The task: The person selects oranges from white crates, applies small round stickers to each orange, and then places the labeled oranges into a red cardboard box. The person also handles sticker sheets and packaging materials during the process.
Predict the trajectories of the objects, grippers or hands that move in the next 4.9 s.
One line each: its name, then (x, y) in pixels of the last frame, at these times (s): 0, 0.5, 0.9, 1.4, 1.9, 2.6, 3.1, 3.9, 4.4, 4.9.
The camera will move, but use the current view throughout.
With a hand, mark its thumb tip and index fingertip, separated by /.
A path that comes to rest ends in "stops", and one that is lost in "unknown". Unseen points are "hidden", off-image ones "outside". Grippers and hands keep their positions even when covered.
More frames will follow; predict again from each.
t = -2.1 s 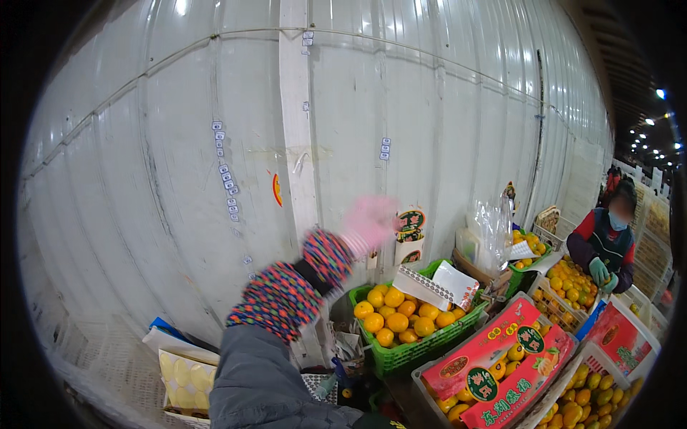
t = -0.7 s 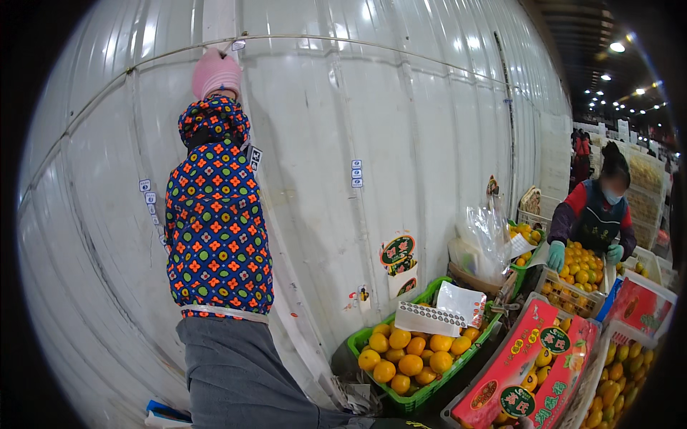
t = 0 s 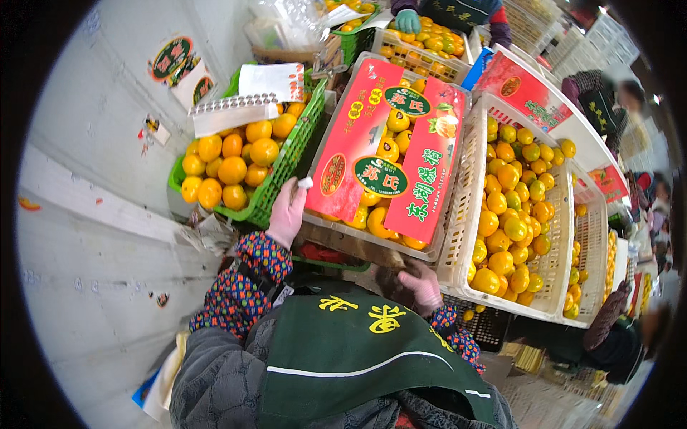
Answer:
orange crate with red printed cover: (391, 145) (392, 151) (387, 153) (398, 152) (406, 159) (403, 162) (403, 162) (386, 160) (387, 157) (391, 160)
left hand: (302, 189)/(296, 179) (291, 197)/(304, 196) (335, 157)/(331, 150) (350, 199)/(352, 195) (383, 235)/(385, 229) (406, 229)/(405, 216) (409, 197)/(406, 180) (402, 66)/(392, 53) (407, 75)/(392, 76) (414, 72)/(394, 78)
right hand: (400, 273)/(399, 262) (434, 259)/(425, 257) (444, 262)/(435, 262) (416, 259)/(410, 261) (408, 251)/(405, 258) (398, 331)/(398, 329) (400, 344)/(401, 341) (376, 300)/(376, 295) (340, 253)/(345, 250) (357, 240)/(353, 242)

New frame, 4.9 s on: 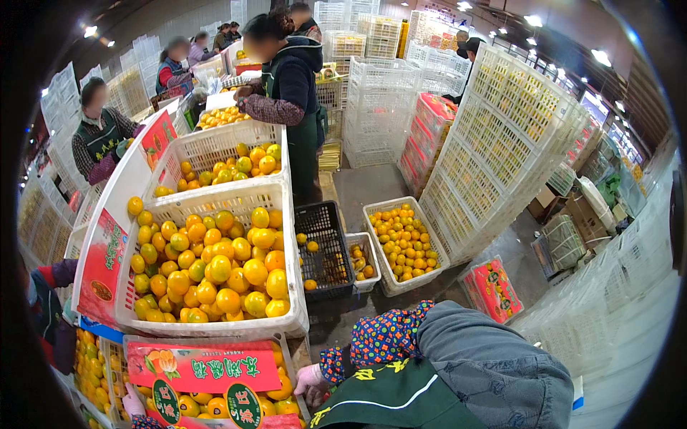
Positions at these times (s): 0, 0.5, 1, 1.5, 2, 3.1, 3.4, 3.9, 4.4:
orange crate with red printed cover: (209, 391) (213, 396) (225, 404) (192, 395) (232, 397) (253, 369) (257, 357) (282, 359) (277, 365)
left hand: (125, 379)/(140, 396) (126, 381)/(140, 396) (122, 379)/(128, 399) (124, 375)/(130, 388) (118, 427)/outside (165, 323)/(178, 337) (204, 272)/(211, 289) (263, 269)/(272, 270) (264, 273)/(261, 288)
right hand: (291, 393)/(295, 394) (308, 403)/(306, 401) (314, 401)/(305, 399) (280, 405)/(278, 404) (294, 339)/(290, 353) (349, 385)/(347, 399) (338, 417)/(330, 416) outside outside

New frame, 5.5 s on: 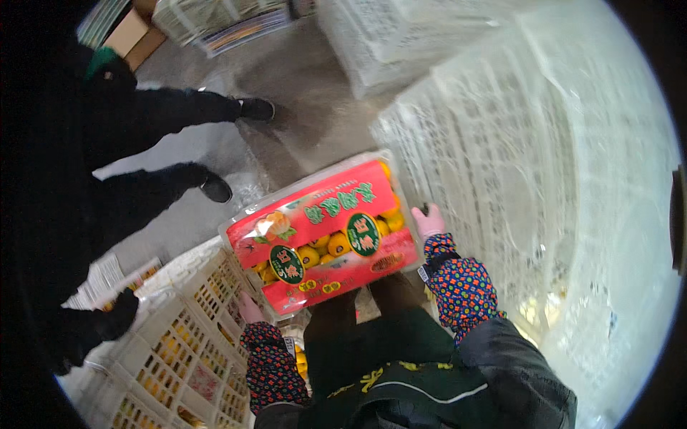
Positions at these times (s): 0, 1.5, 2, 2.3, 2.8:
left hand: (237, 292)/(245, 297) (330, 326)/(311, 319) (349, 336)/(331, 329) (380, 330)/(361, 314) (631, 186)/(572, 135)
right hand: (414, 208)/(425, 205) (448, 366)/(445, 361) (462, 359)/(460, 354) (463, 354)/(462, 348) (492, 362)/(489, 355)

